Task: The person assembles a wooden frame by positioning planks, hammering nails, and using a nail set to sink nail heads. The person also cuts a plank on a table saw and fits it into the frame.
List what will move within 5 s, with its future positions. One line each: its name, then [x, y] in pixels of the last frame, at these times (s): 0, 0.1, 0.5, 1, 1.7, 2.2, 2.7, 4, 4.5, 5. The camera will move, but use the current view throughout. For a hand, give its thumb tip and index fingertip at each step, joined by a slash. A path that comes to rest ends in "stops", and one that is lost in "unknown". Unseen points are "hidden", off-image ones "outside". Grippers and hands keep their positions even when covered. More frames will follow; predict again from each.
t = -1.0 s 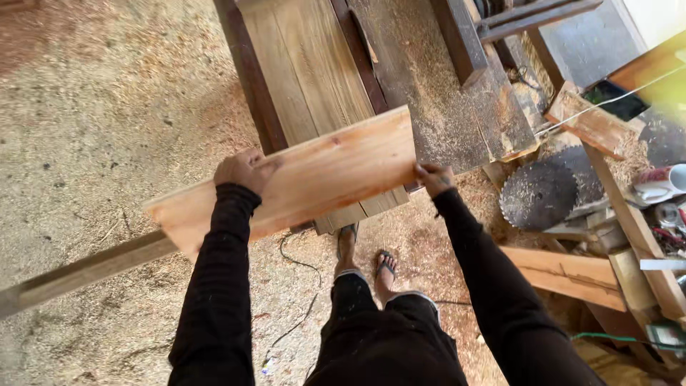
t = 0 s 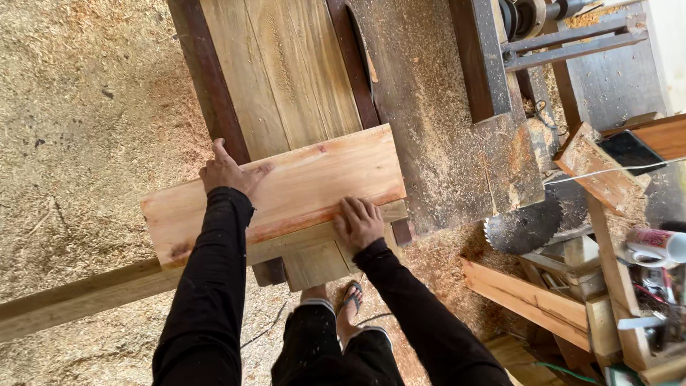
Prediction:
short pinkish wooden plank: [277, 194] [285, 197] [283, 177] [282, 172] [277, 164] [279, 169] [277, 178] [276, 179] [276, 178] [283, 186]
wooden saw sled with long fence: [294, 102] [302, 107] [300, 97] [301, 95] [292, 88] [292, 91] [288, 94] [287, 98] [287, 98] [289, 105]
left hand: [273, 170]/[224, 144] [275, 168]/[223, 142] [269, 148]/[222, 127] [268, 145]/[221, 125] [266, 136]/[222, 116] [269, 142]/[224, 126] [271, 147]/[228, 129] [271, 150]/[228, 133] [270, 147]/[229, 131] [273, 150]/[222, 127]
right hand: [342, 219]/[346, 206] [340, 213]/[343, 202] [337, 194]/[340, 185] [340, 191]/[342, 181] [338, 183]/[338, 172] [340, 189]/[340, 178] [403, 164]/[404, 165] [404, 164]/[404, 165] [406, 161]/[405, 162] [334, 198]/[337, 189]

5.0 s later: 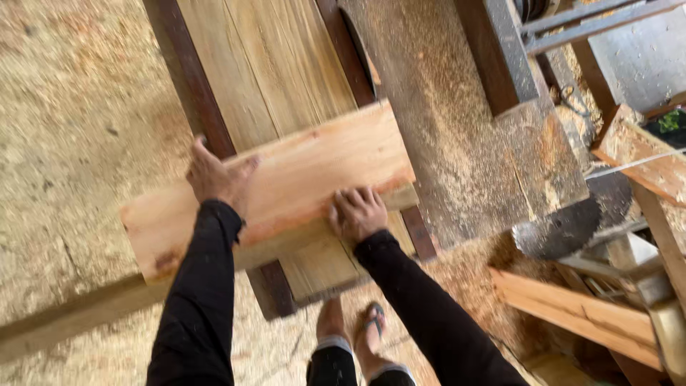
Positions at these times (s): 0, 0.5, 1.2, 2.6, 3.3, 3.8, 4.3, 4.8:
short pinkish wooden plank: [272, 191] [260, 170] [247, 152] [216, 98] [270, 213] outside outside outside
wooden saw sled with long fence: [268, 94] [265, 77] [260, 59] [233, 2] [284, 128] outside hidden hidden
left hand: [257, 151]/[196, 130] [251, 137]/[197, 121] [242, 118]/[207, 123] [217, 54]/[184, 60] [248, 190]/[214, 201] outside outside outside
right hand: [332, 200]/[335, 189] [330, 184]/[330, 173] [322, 164]/[320, 152] [297, 102]/[293, 92] [352, 235]/[350, 218] [212, 356]/[211, 333] outside outside

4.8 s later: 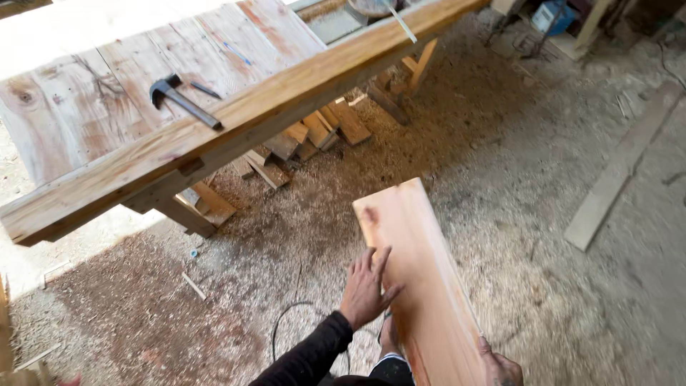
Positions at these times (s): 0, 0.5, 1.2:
short pinkish wooden plank: [426, 289] [383, 90] outside
left hand: [403, 286]/[387, 246] [399, 164]/[373, 147] [351, 45]/[331, 38]
right hand: [478, 334]/[484, 365] [415, 117]/[416, 129] [347, 20]/[348, 31]

